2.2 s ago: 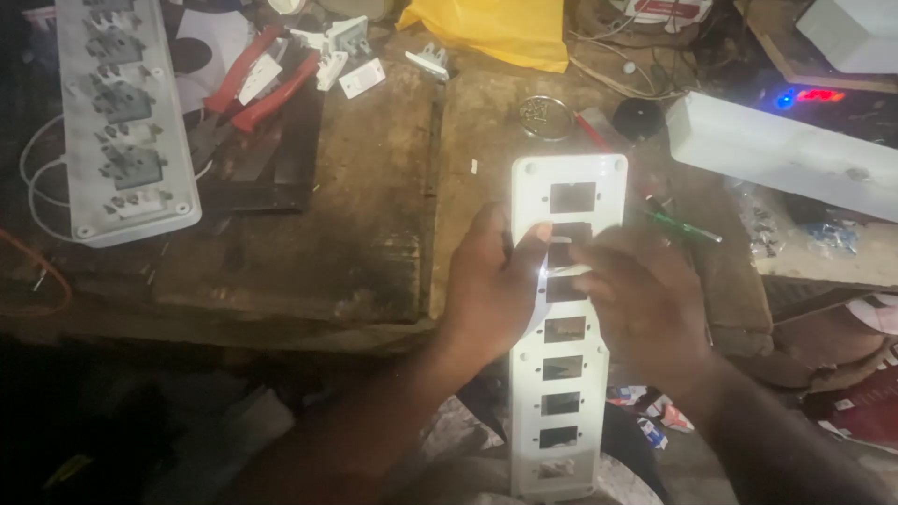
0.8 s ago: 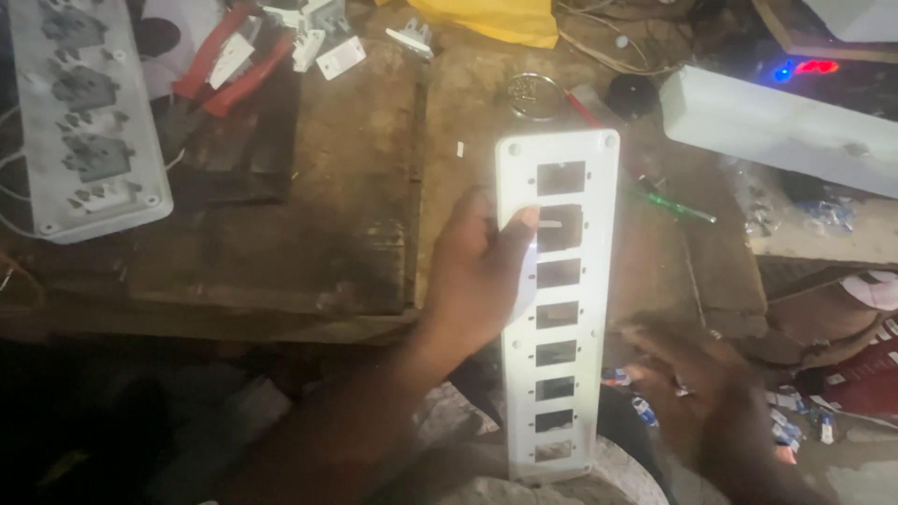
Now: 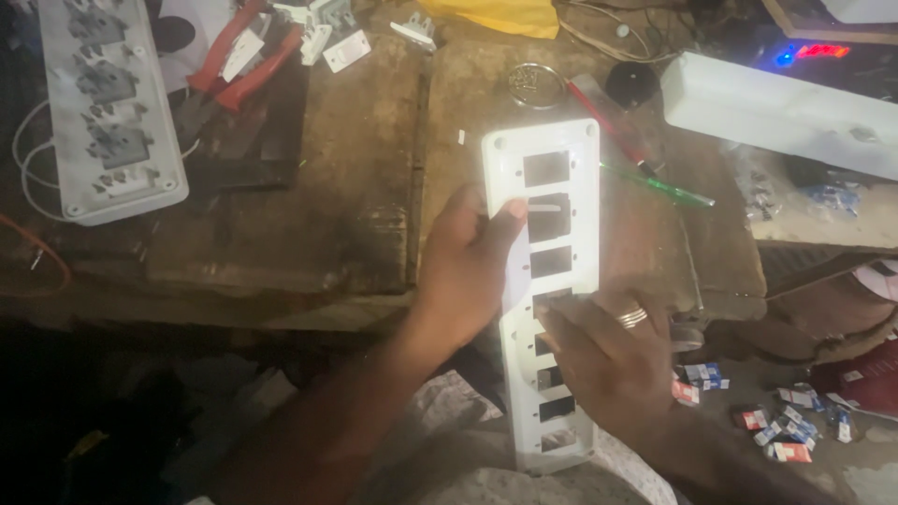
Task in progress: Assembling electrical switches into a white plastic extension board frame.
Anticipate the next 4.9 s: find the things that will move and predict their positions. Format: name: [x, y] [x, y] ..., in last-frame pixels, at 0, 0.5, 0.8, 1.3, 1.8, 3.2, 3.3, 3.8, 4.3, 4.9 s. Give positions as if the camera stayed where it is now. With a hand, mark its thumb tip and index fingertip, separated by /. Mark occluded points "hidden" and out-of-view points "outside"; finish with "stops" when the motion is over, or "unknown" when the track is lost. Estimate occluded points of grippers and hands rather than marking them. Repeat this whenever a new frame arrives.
white plastic extension board frame: [549, 306] [545, 309] [541, 310] [541, 313] [541, 314] [548, 313] [549, 315] [544, 322] stops
left hand: [520, 208]/[515, 209] [519, 205]/[510, 218] [517, 202]/[508, 215] [514, 206]/[517, 206] [515, 206]/[499, 221] [518, 202]/[517, 204] [524, 203]/[521, 200] [519, 202]/[525, 194] [521, 203]/[510, 207] [532, 211]/[529, 204]
right hand: [554, 334]/[544, 307] [551, 342]/[537, 317] [540, 339]/[536, 319] [548, 341]/[538, 320] [550, 338]/[546, 333] [585, 345]/[587, 301] [573, 319]/[577, 281] [545, 305]/[551, 278] [543, 304]/[542, 277] [553, 303]/[547, 280]

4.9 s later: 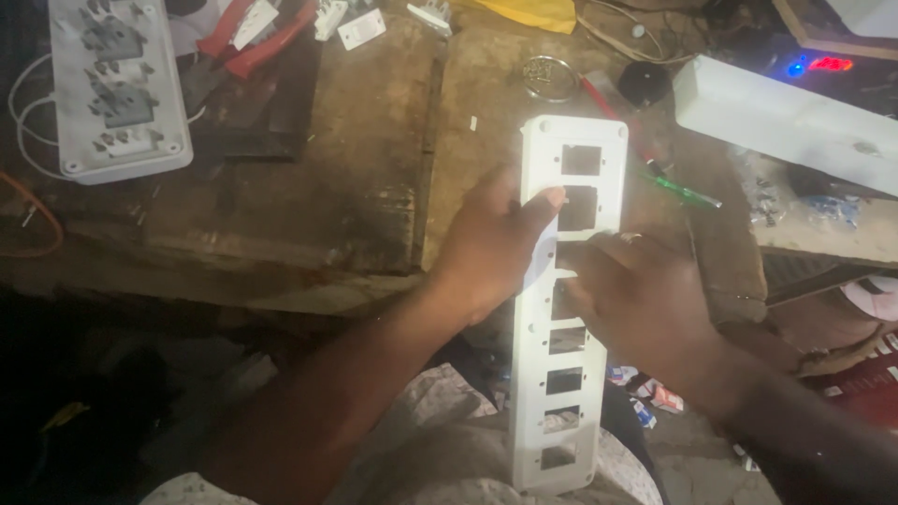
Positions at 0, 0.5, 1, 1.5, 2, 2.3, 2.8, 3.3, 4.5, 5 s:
white plastic extension board frame: [565, 306] [567, 303] [595, 296] [576, 298] stops
small white plastic strip: [564, 274] [587, 276] stops
left hand: [556, 194]/[551, 190] [542, 192]/[545, 198] [565, 309]/[562, 272] [551, 348]/[549, 309] [551, 344]/[548, 308] [551, 351]/[554, 330] [557, 408]/[554, 402] [554, 406]/[563, 397] [549, 398]/[563, 388] [558, 404]/[558, 403]
right hand: [569, 286]/[565, 263] [600, 292]/[607, 249] [615, 341]/[639, 255] [602, 398]/[600, 375] [590, 415]/[588, 381] [592, 411]/[590, 374] [588, 403]/[579, 376] [584, 401]/[574, 378] [571, 428]/[566, 384] [584, 414]/[568, 379]

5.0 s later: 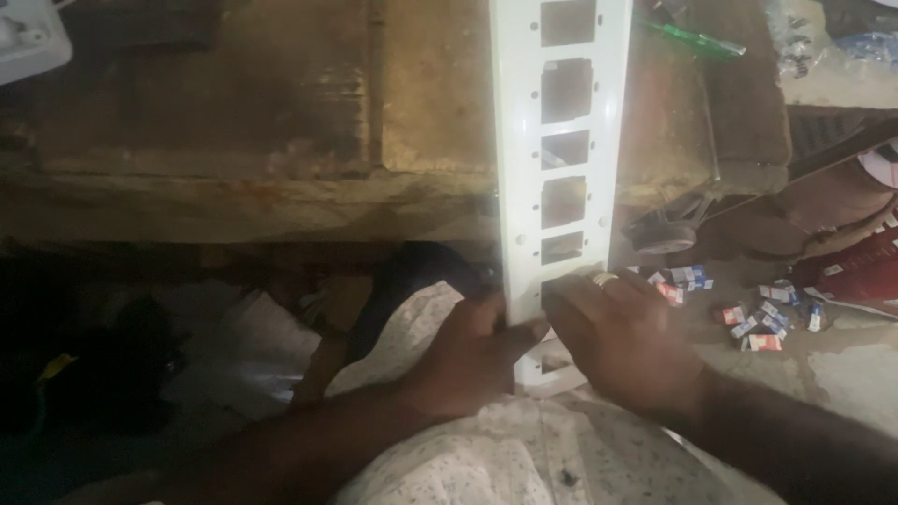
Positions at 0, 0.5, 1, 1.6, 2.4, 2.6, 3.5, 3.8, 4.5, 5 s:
white plastic extension board frame: [560, 201] [558, 203] [566, 208] [547, 199] [565, 208] [561, 206] [556, 205] [554, 206] [557, 207] [540, 194]
left hand: [543, 326]/[546, 324] [541, 331]/[545, 318] [541, 331]/[542, 331] [531, 321]/[534, 328] [542, 313]/[553, 297] [541, 312]/[549, 298] [538, 308]/[545, 297] [537, 310]/[540, 299] [538, 311]/[544, 305] [524, 315]/[555, 296]
right hand: [572, 334]/[554, 299] [589, 337]/[556, 301] [565, 320]/[556, 307] [590, 342]/[582, 336] [577, 295]/[563, 265] [566, 293]/[571, 273] [562, 291]/[560, 263] [585, 299]/[563, 266] [598, 257]/[582, 243] [710, 297]/[709, 279]

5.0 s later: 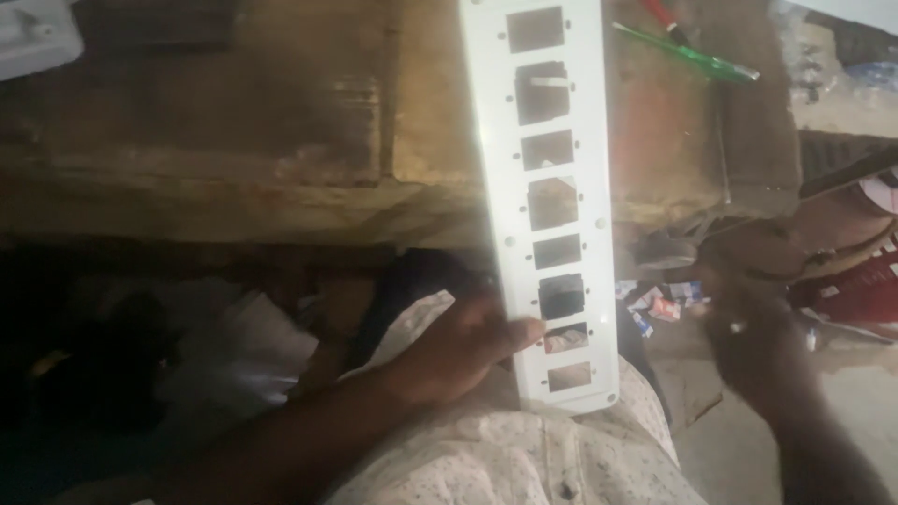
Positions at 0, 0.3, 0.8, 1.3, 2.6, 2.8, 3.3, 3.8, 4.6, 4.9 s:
white plastic extension board frame: [551, 209] [553, 202] [541, 204] [561, 192] [774, 234] [685, 104] [632, 133] [620, 137] [610, 139] [604, 136]
left hand: [535, 328]/[564, 309] [539, 354]/[561, 330] [537, 356]/[554, 333] [553, 358]/[573, 333] [581, 328]/[573, 306] [573, 301]/[585, 312] [566, 306]/[567, 310] [556, 302]/[556, 322] [552, 300]/[564, 318] [551, 299]/[554, 298]
right hand: [715, 314]/[713, 297] [610, 364]/[599, 318] [595, 363]/[580, 309] [603, 351]/[586, 313] [728, 391]/[758, 302] [670, 343]/[693, 315] [604, 327]/[587, 317] [589, 317]/[596, 307] [583, 314]/[593, 313] [573, 318]/[584, 305]

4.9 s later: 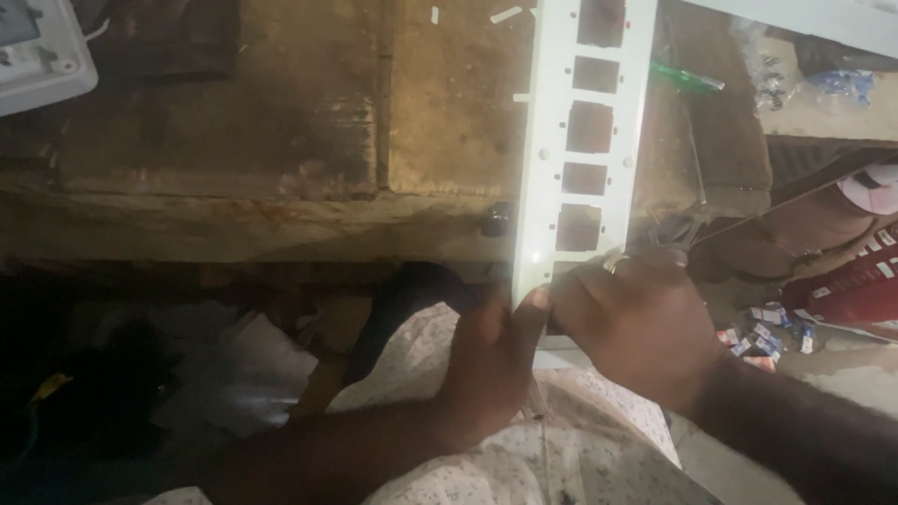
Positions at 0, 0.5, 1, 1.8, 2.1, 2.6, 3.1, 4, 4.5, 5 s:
white plastic extension board frame: [585, 135] [588, 137] [591, 138] [638, 146] [649, 107] [576, 121] [551, 112] [551, 114] [583, 119] [534, 89]
left hand: [540, 294]/[543, 294] [542, 297]/[553, 310] [536, 303]/[540, 302] [532, 334]/[544, 302] [541, 313]/[559, 316] [539, 294]/[546, 305] [513, 275]/[517, 308] [522, 279]/[520, 297] [528, 288]/[529, 281] [504, 265]/[516, 290]
right hand: [562, 312]/[572, 299] [601, 314]/[574, 291] [580, 309]/[567, 303] [740, 330]/[729, 323] [715, 309]/[724, 293] [569, 349]/[568, 314] [557, 343]/[545, 302] [559, 339]/[543, 318] [541, 355]/[543, 318] [566, 333]/[544, 304]

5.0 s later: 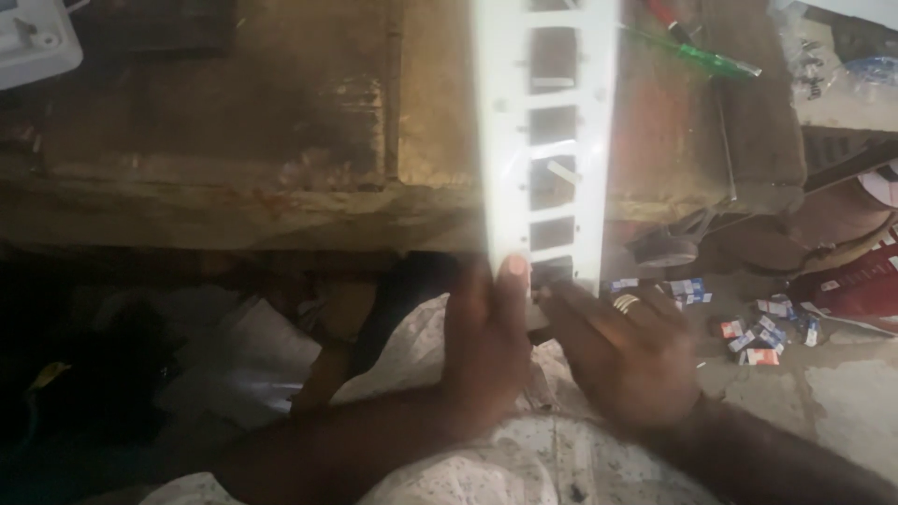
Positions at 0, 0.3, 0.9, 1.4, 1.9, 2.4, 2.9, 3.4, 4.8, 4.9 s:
white plastic extension board frame: [549, 77] [541, 71] [578, 76] [583, 80] [496, 21] outside outside outside outside outside
left hand: [512, 260]/[523, 285] [514, 264]/[521, 290] [530, 278]/[536, 276] [533, 282]/[539, 270] [459, 288]/[473, 261] [244, 218]/[281, 237] [116, 187]/[172, 161] [142, 201]/[166, 172] [244, 126]/[210, 69] [247, 117]/[225, 69]
right hand: [575, 331]/[553, 301] [579, 318]/[555, 301] [578, 325]/[557, 302] [562, 338]/[555, 320] [709, 289]/[711, 269] [545, 197]/[525, 99] [688, 90]/[670, 54] [612, 214]/[587, 129] unknown

